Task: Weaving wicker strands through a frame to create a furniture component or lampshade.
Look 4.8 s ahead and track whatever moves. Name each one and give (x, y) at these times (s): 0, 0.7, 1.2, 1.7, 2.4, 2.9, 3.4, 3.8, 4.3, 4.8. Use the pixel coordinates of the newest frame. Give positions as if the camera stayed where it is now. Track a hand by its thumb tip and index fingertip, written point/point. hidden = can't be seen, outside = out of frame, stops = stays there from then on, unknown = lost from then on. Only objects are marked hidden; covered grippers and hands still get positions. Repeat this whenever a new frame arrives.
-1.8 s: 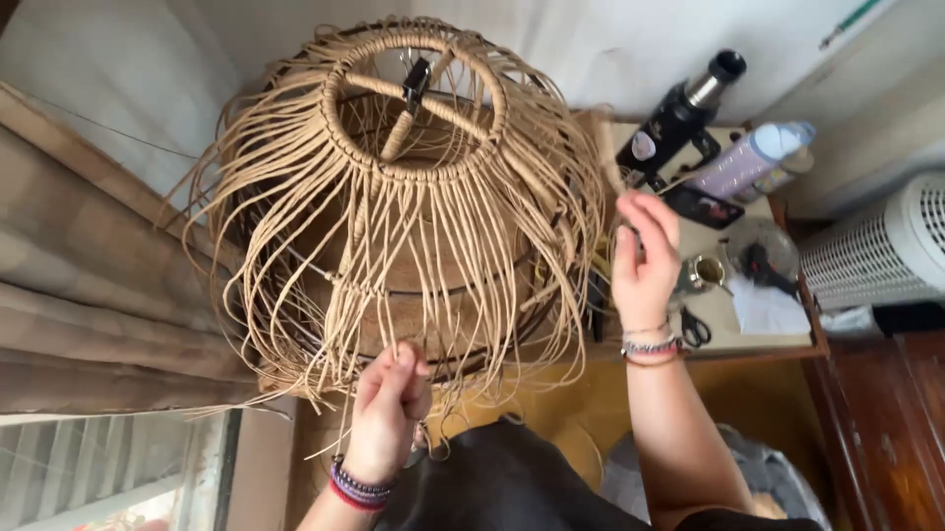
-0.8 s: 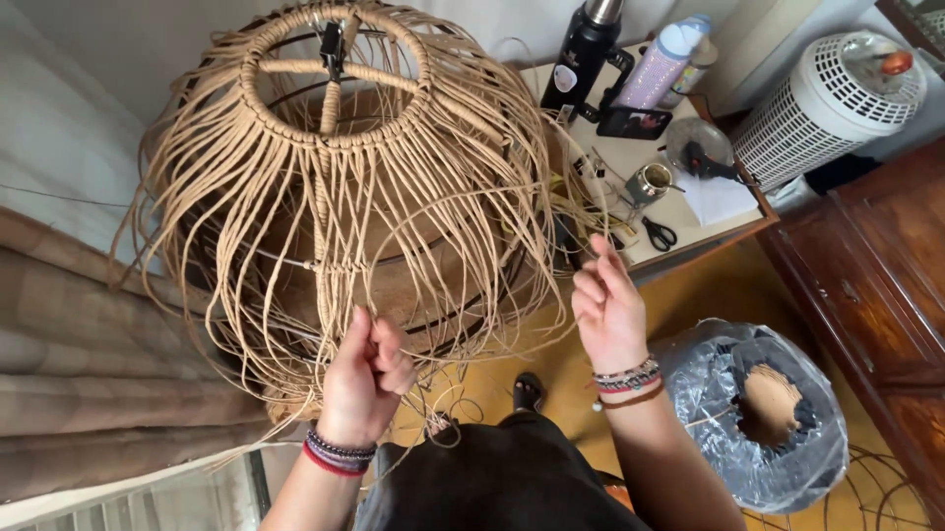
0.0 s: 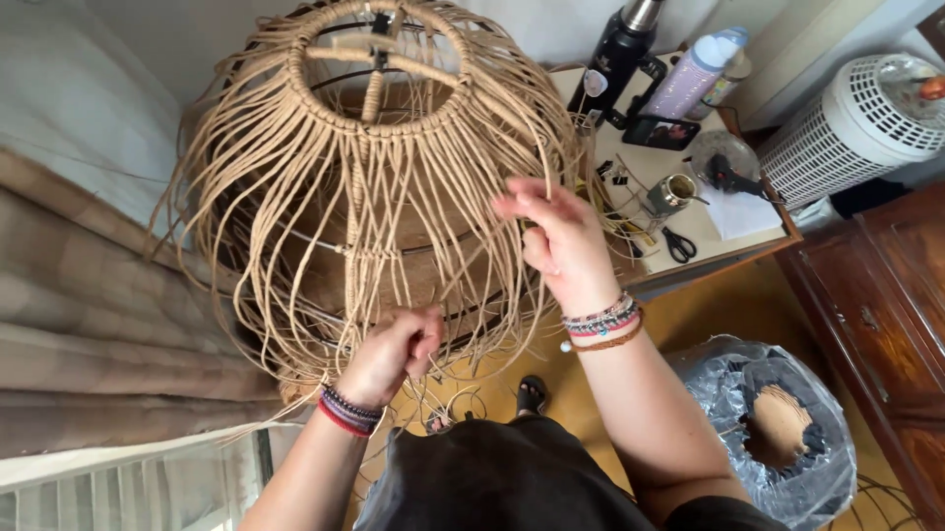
long tan wicker strand: (532, 317) (538, 291) (453, 340) (512, 303) (498, 310) (463, 311) (454, 293) (437, 268) (455, 316) (461, 318)
left hand: (433, 311)/(427, 349) (450, 327)/(431, 360) (426, 303)/(451, 344) (464, 336)/(460, 338) (435, 309)/(438, 350) (423, 301)/(461, 315) (443, 309)/(459, 334) (462, 324)/(466, 323) (454, 305)/(461, 306) (458, 305)/(455, 300)
right hand: (527, 197)/(513, 186) (539, 183)/(491, 190) (470, 361)/(469, 374) (542, 267)/(513, 272) (546, 285)/(519, 295) (485, 342)/(494, 368) (479, 299)/(463, 277) (429, 280)/(440, 276) (463, 336)/(463, 343) (464, 328)/(456, 342)

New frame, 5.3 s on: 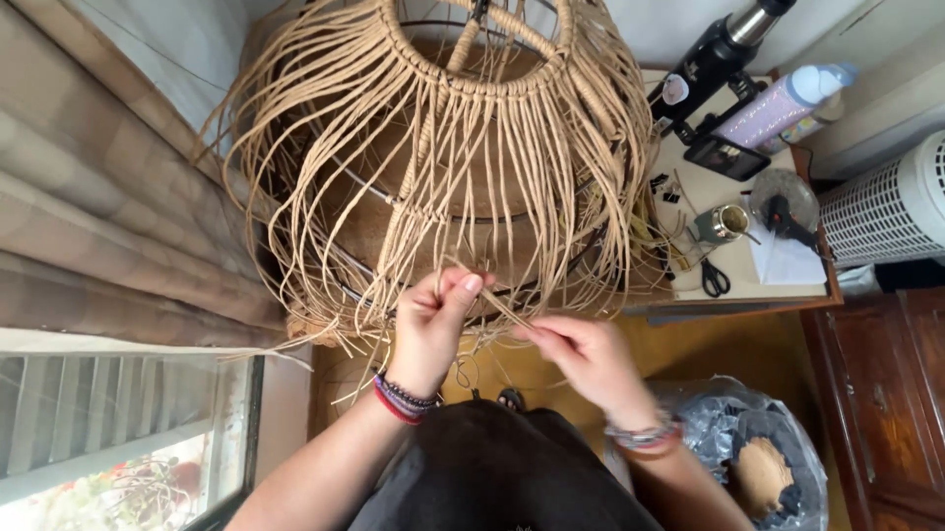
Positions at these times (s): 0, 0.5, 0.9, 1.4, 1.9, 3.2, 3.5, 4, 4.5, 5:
long tan wicker strand: (505, 310) (529, 344) (535, 301) (537, 301) (538, 284) (538, 302) (586, 335) (543, 307) (463, 200) (408, 221)
left hand: (483, 277)/(492, 276) (498, 317)/(437, 247) (490, 317)/(482, 321) (498, 324)/(486, 336) (480, 315)/(474, 323) (485, 313)/(476, 328) (435, 304)/(429, 269) (482, 287)/(506, 299) (492, 293)/(507, 302) (449, 294)/(458, 234)
right hand: (529, 329)/(523, 322) (559, 340)/(557, 351) (599, 291)/(591, 292) (589, 291)/(581, 290) (604, 278)/(596, 275) (608, 311)/(581, 288) (668, 311)/(642, 302) (518, 230)/(492, 210) (481, 209)/(468, 203) (496, 220)/(467, 209)

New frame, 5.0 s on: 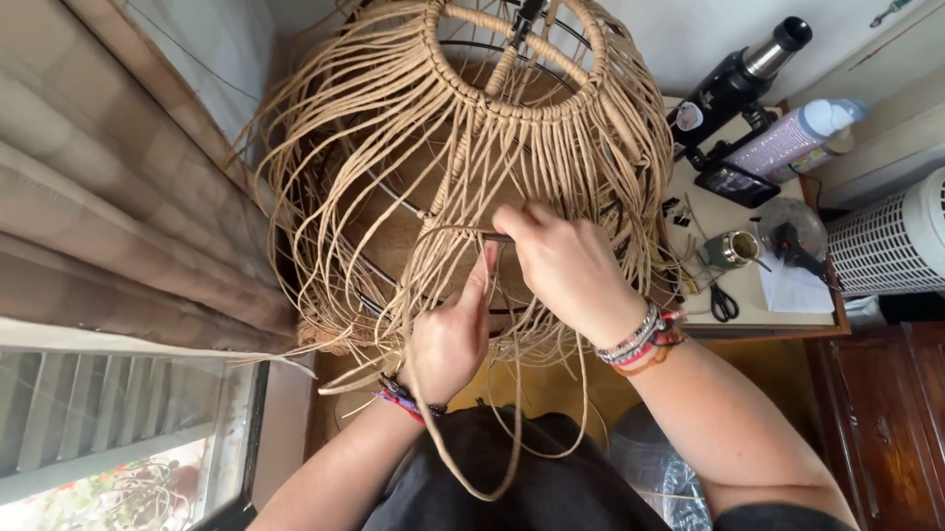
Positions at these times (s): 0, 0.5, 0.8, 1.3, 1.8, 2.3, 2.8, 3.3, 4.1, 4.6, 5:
long tan wicker strand: (443, 233) (567, 192) (589, 205) (573, 319) (534, 308) (513, 365) (480, 273) (477, 259) (492, 264) stops
left hand: (478, 307)/(492, 249) (510, 309)/(495, 243) (511, 317)/(506, 304) (491, 316)/(521, 344) (498, 327)/(514, 326) (474, 310)/(486, 341) (466, 305)/(466, 335) (475, 315)/(470, 297) (495, 293)/(501, 311) (489, 282)/(495, 309) (487, 297)/(488, 317)
right hand: (530, 237)/(502, 225) (535, 252)/(508, 231) (565, 299)/(566, 250) (537, 316)/(515, 296) (534, 314)/(522, 316) (544, 410)/(546, 402) (513, 289)/(497, 273) (490, 240)/(481, 243) (491, 232)/(475, 234) (487, 233)/(475, 228) (551, 240)/(541, 230)

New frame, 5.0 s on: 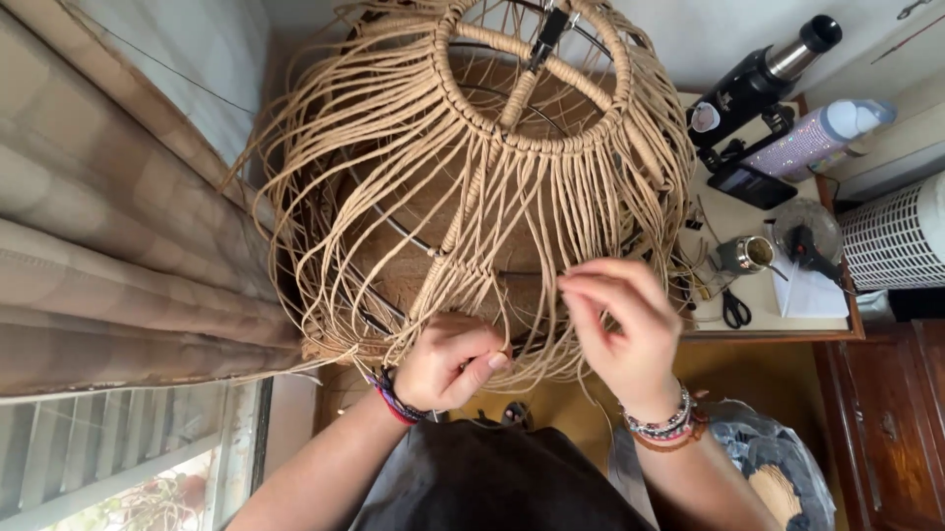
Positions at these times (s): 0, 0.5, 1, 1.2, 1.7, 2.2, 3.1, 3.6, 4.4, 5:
long tan wicker strand: (503, 313) (504, 313) (500, 315) (500, 316) (496, 320) (491, 323) (499, 289) (493, 289) (505, 300) (558, 319)
left hand: (503, 352)/(503, 370) (502, 349)/(497, 366) (494, 352)/(486, 364) (495, 353)/(482, 367) (501, 350)/(493, 375) (492, 353)/(484, 384) (484, 313)/(492, 323) (510, 316)/(515, 334) (518, 330)/(529, 283) (494, 320)/(517, 337)
right hand: (572, 290)/(562, 281) (553, 229)/(568, 228) (528, 327)/(518, 326) (517, 337)/(516, 329) (481, 345)/(487, 327) (480, 362)/(481, 350) (508, 279)/(507, 282) (494, 279)/(510, 295) (561, 316)/(563, 282) (636, 373)/(609, 380)

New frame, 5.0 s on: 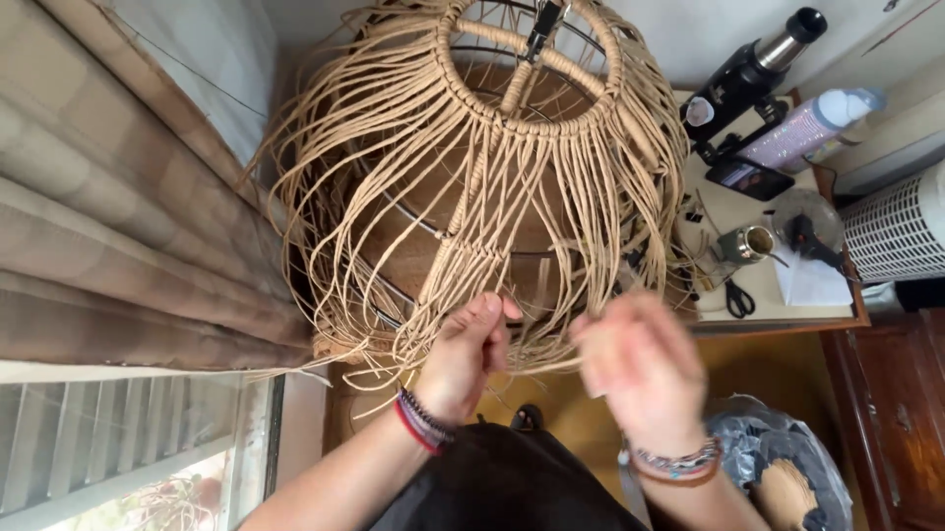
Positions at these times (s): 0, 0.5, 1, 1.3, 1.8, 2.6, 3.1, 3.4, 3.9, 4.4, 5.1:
long tan wicker strand: (554, 288) (544, 312) (542, 318) (545, 341) (520, 349) (553, 365) (525, 323) (561, 292) (523, 343) (506, 274) (513, 271)
left hand: (495, 297)/(517, 312) (537, 332)/(526, 365) (532, 347)/(519, 375) (528, 340)/(536, 351) (520, 339)/(539, 361) (531, 347)/(530, 345) (521, 341)/(532, 360) (537, 355)/(501, 348) (498, 312)/(533, 327) (497, 296)/(527, 305) (530, 282)/(541, 301)
right hand: (628, 329)/(601, 334) (530, 362)/(514, 332) (533, 372)/(522, 356) (587, 403)/(586, 430) (543, 399)/(538, 411) (624, 342)/(597, 381) (553, 396)/(546, 407) (597, 326)/(556, 320) (568, 395)/(578, 417) (574, 228)/(557, 216) (547, 172)/(543, 167)

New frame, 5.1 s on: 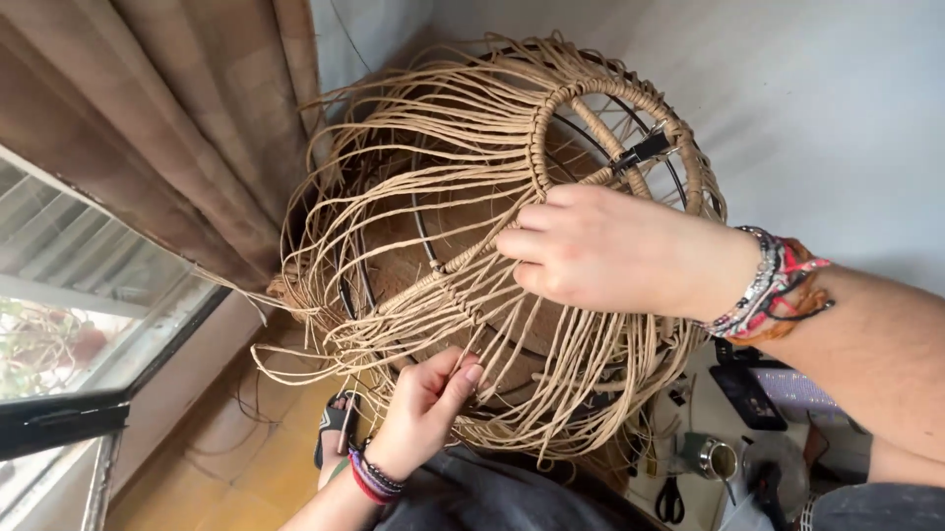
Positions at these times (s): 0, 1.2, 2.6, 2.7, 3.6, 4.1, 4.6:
long tan wicker strand: (470, 347) (465, 346) (460, 348) (460, 345) (453, 346) (451, 350) (463, 339)
left hand: (477, 368)/(476, 392) (482, 370)/(471, 392) (473, 371)/(473, 402) (472, 372)/(473, 402) (464, 374)/(486, 352) (446, 357)/(437, 397) (466, 373)/(447, 403)
right hand: (556, 283)/(554, 276) (535, 280)/(536, 262) (545, 266)/(552, 271) (539, 297)/(546, 296) (460, 372)/(470, 340) (482, 394)/(476, 393) (509, 272)/(484, 283)

